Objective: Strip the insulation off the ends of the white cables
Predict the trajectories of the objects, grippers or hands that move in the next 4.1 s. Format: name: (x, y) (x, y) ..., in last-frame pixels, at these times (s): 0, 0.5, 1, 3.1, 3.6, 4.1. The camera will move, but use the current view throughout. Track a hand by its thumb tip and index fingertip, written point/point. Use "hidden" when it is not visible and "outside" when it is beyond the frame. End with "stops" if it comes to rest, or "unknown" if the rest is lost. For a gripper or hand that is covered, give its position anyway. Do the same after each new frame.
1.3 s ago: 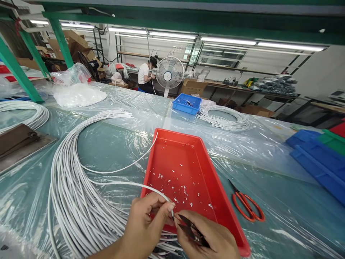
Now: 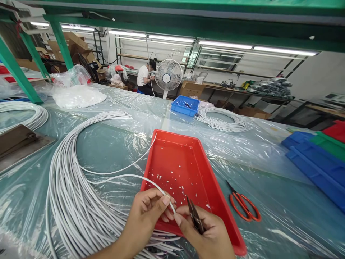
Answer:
white cable: (137, 176) (139, 176) (138, 178) (136, 172) (136, 169) (135, 187)
small dark metal snips: (195, 217) (197, 211) (195, 209) hidden hidden (195, 223)
left hand: (173, 195)/(177, 208) (172, 194)/(177, 202) (172, 194)/(175, 203) (167, 191)/(169, 207) (166, 189)/(167, 205) (166, 201)/(170, 209)
right hand: (173, 214)/(174, 220) (175, 210)/(177, 220) (177, 208)/(176, 216) unknown

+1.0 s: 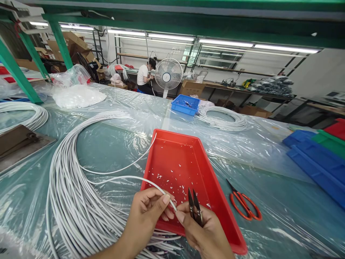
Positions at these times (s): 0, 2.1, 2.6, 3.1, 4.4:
white cable: (138, 178) (136, 172) (135, 169) (135, 187) (134, 202)
small dark metal snips: (195, 209) hidden hidden (195, 222) (191, 217)
left hand: (172, 193)/(176, 203) (167, 191)/(169, 206) (166, 189)/(167, 205) (167, 201)/(170, 208) (166, 211)/(172, 209)

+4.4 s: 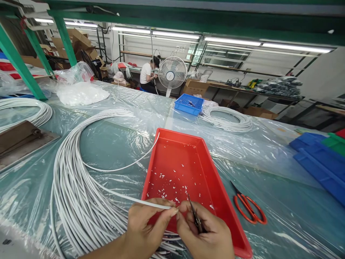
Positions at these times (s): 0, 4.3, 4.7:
white cable: (137, 201) (137, 167) (137, 165)
left hand: (171, 211)/(177, 210) (170, 189)/(169, 203) (171, 187)/(170, 200)

